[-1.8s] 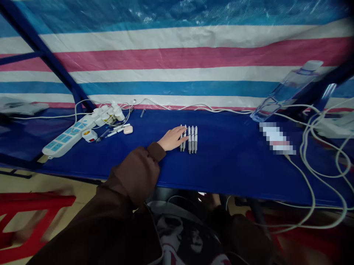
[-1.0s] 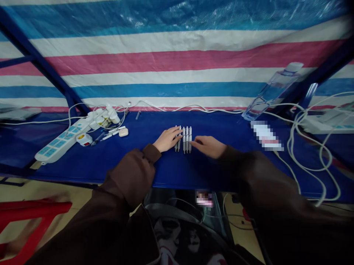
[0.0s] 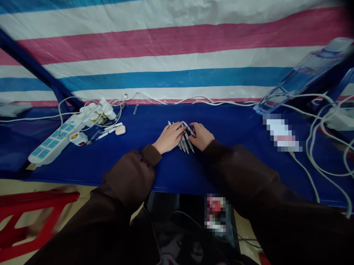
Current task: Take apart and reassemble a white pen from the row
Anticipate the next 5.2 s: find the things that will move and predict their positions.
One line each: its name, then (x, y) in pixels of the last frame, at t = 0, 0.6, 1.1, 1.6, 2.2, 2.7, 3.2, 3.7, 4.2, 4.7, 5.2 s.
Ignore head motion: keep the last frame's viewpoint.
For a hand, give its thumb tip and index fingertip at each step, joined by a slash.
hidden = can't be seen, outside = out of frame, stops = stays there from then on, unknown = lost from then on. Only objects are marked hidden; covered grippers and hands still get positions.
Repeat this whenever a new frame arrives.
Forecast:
white pen (barrel): (189, 129) (189, 125) (189, 125) (183, 125) (184, 126) (184, 129) (179, 126) (182, 128) (178, 131) (175, 129) (174, 128)
left hand: (183, 133)/(188, 127) (183, 133)/(188, 123) (183, 130)/(188, 121) (180, 126)/(180, 126) (179, 126)/(176, 128) (179, 127)/(174, 133) (180, 128)/(175, 129) (182, 130)/(183, 130) (184, 133)/(178, 132) (181, 129)/(176, 133) (176, 122)/(172, 134)
right hand: (192, 135)/(190, 126) (195, 130)/(190, 125) (194, 128)/(188, 123) (195, 130)/(187, 122) (192, 128)/(189, 125) (193, 129)/(187, 128) (188, 129)/(183, 126) (190, 127)/(184, 127) (186, 131)/(179, 128) (190, 129)/(182, 128) (197, 125)/(187, 123)

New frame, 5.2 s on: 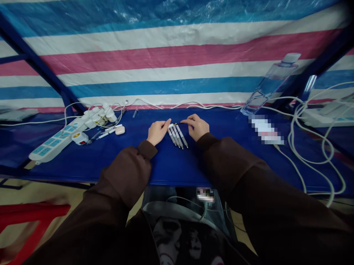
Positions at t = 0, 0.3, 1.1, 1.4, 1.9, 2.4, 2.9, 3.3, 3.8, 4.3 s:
white pen (barrel): (170, 126) (163, 126) (162, 128) (159, 124) (158, 118) (166, 123) (168, 125) (169, 126) (173, 130) (174, 129)
gray pen grip with ink refill: (180, 123) (192, 117) (189, 116) (189, 116) (185, 117) (181, 119) (185, 122) (187, 123) (185, 127) (184, 128)
left hand: (171, 120)/(168, 132) (164, 115)/(169, 123) (158, 124)/(160, 113) (160, 121)/(160, 111) (159, 111)/(156, 110) (170, 123)/(171, 120) (170, 125)/(172, 123) (173, 127)/(176, 124) (178, 131)/(178, 129) (178, 131)/(178, 130)
right hand: (190, 123)/(181, 122) (189, 119)/(191, 111) (187, 120)/(191, 113) (186, 121)/(190, 116) (186, 121)/(186, 117) (184, 121)/(183, 119) (187, 122)/(186, 120) (185, 124)/(184, 122) (182, 130)/(182, 126) (182, 129)/(181, 128)

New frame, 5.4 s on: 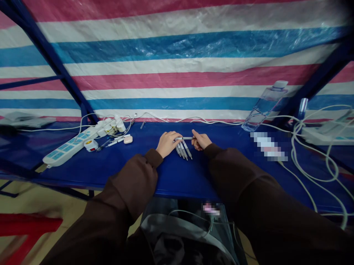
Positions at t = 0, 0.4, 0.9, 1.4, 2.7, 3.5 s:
white pen (barrel): (180, 138) (180, 138) (180, 138) (180, 138) (176, 130) (177, 130)
left hand: (183, 140)/(183, 139) (183, 139)/(183, 138) (183, 140)/(183, 138) (181, 139)/(181, 138) (178, 125)/(171, 120) (179, 126)/(173, 119)
right hand: (190, 131)/(194, 141) (189, 136)/(193, 136) (189, 134)/(192, 141) (188, 133)/(196, 144) (198, 129)/(195, 135) (195, 132)/(193, 136)

